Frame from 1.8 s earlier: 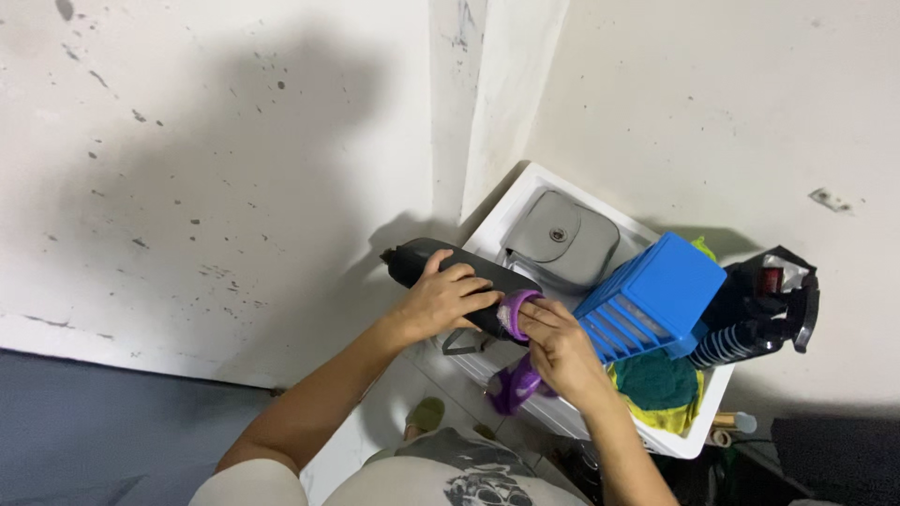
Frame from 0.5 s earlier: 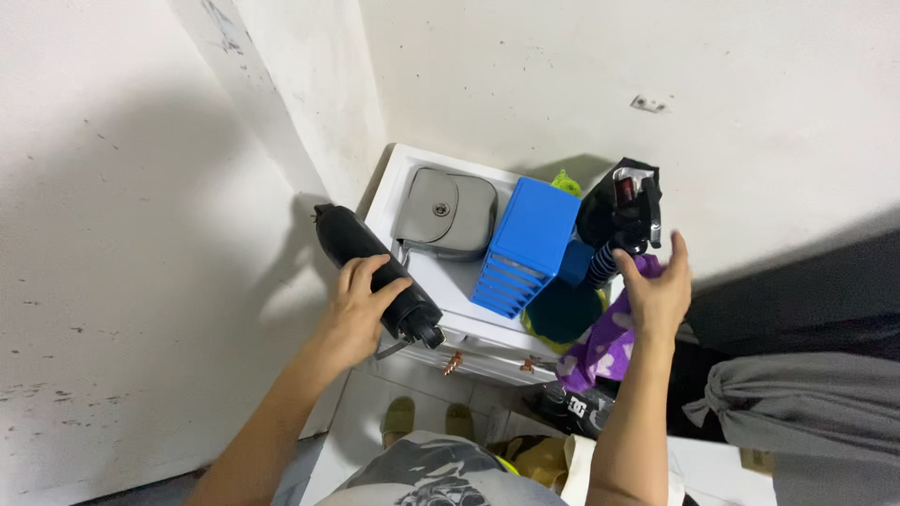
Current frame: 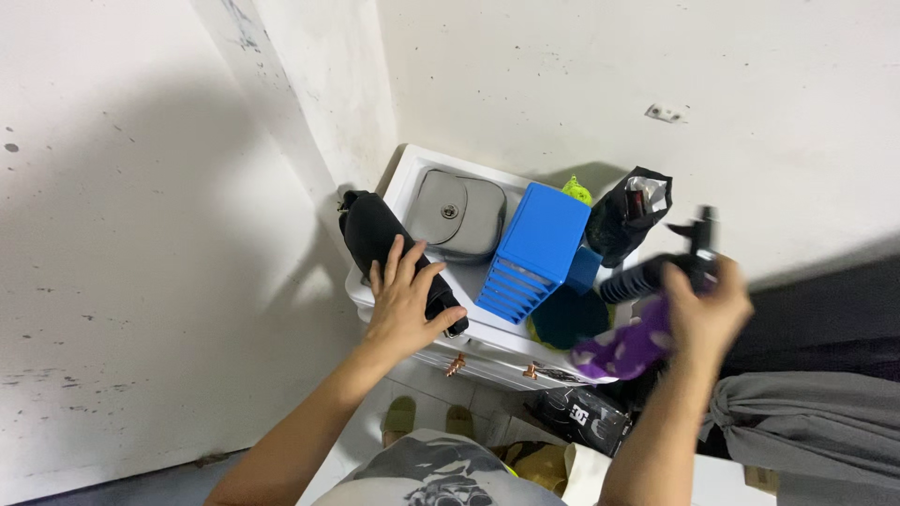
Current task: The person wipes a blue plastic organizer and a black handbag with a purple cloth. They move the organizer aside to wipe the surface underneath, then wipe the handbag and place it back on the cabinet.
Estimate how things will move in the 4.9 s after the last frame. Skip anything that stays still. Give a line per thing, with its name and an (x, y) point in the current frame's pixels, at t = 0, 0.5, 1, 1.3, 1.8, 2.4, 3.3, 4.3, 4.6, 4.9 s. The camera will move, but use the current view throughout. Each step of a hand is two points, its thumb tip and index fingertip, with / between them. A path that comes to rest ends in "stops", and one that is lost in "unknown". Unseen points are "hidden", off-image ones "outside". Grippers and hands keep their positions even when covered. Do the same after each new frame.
black handbag: (397, 259) (395, 263) (395, 263) (395, 263) (395, 263) (395, 263) (395, 263) (367, 281) stops
purple cloth with white hearts: (630, 344) (572, 389) (476, 336) (473, 304) (478, 310) (481, 326) (530, 354) (422, 324) (431, 328) (429, 331)
black striped spray bottle: (661, 271) (574, 310) (589, 342) (559, 347) (566, 343) (646, 251) (636, 249) stops
left hand: (465, 313)/(441, 269) (580, 429)/(567, 361) (472, 295)/(461, 262) (466, 289)/(481, 255) (471, 296)/(483, 262) (478, 307)/(474, 272) (491, 314)/(479, 279) (387, 304)/(331, 273) stops
right hand: (674, 272)/(700, 259) (604, 326)/(623, 302) (583, 333)/(603, 322) (532, 340)/(536, 301) (539, 334)/(545, 302) (650, 218)/(673, 204) (546, 329)/(551, 303) (418, 323)/(408, 313) (423, 324)/(412, 320) (423, 329)/(414, 323)

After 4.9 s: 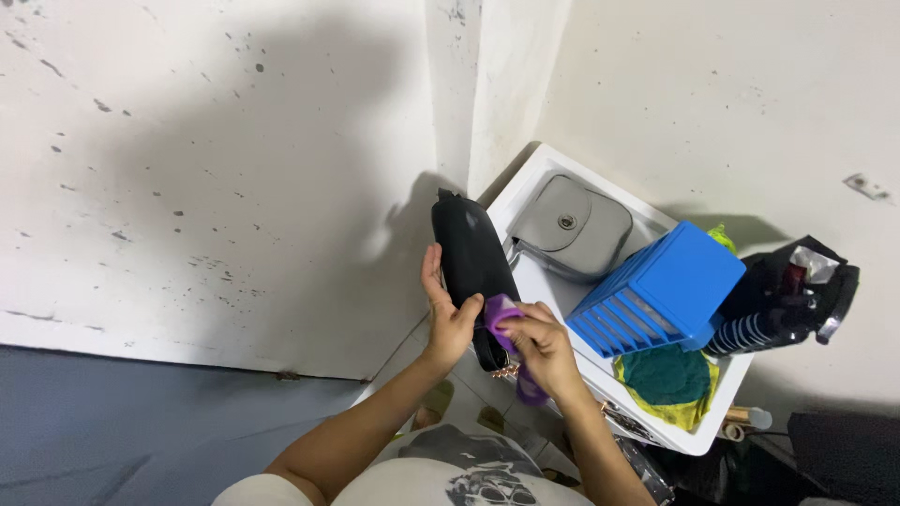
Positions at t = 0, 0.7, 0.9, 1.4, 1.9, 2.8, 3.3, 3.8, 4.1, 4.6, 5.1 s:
purple cloth with white hearts: (513, 340) (511, 337) (509, 332) (514, 341) (492, 287) (495, 241) (491, 250) (493, 263) (494, 241) (497, 247) (502, 257)
left hand: (478, 297)/(431, 248) (473, 296)/(428, 248) (473, 299)/(429, 248) (471, 295)/(424, 252) (483, 314)/(428, 251) (477, 313)/(436, 247) (470, 314)/(431, 246) (468, 309)/(431, 245) (467, 307)/(430, 245) (468, 309)/(433, 244) (475, 305)/(436, 245)
right hand: (506, 336)/(500, 328) (495, 328)/(492, 330) (499, 317)/(494, 312) (510, 329)/(503, 322) (481, 274)/(474, 269) (486, 212)/(484, 204) (478, 230)/(476, 222) (478, 245)/(475, 234) (485, 208)/(485, 200) (483, 208)/(484, 200) (493, 219)/(494, 209)

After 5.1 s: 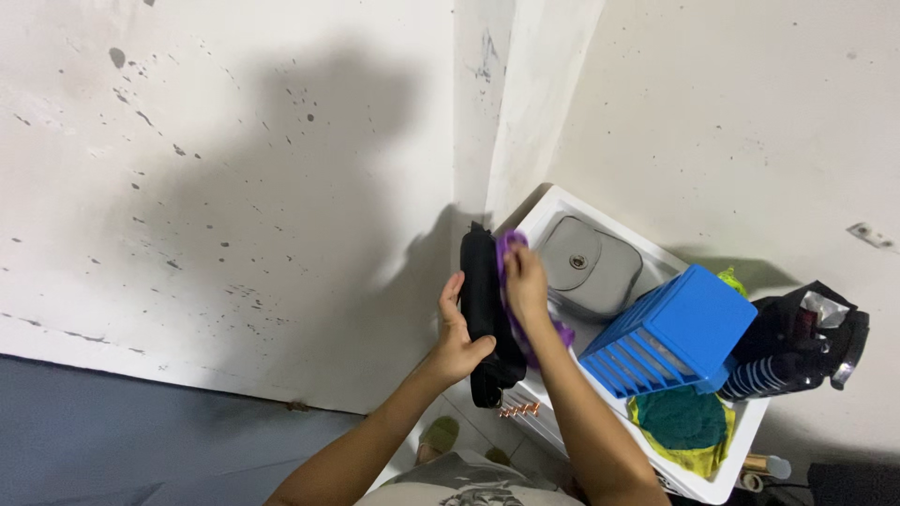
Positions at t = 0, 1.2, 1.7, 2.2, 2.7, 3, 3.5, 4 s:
black handbag: (489, 312) (497, 308) (498, 310) (492, 308) (473, 307) (467, 307) (472, 275) (464, 294)
purple cloth with white hearts: (516, 290) (521, 350) (518, 355) (544, 381) (514, 335) (521, 328) (525, 381) (576, 368)
left hand: (490, 335)/(454, 276) (491, 306)/(455, 272) (493, 306)/(458, 271) (472, 306)/(455, 271) (463, 320)/(438, 276) (448, 319)/(430, 287) (440, 290)/(453, 277) (453, 322)/(427, 258)
right hand: (507, 253)/(508, 243) (507, 362)/(504, 353) (506, 369)/(501, 358) (536, 355)/(535, 348) (503, 290)/(499, 279) (512, 261)/(506, 267) (530, 348)/(530, 328) (570, 321)/(561, 310)

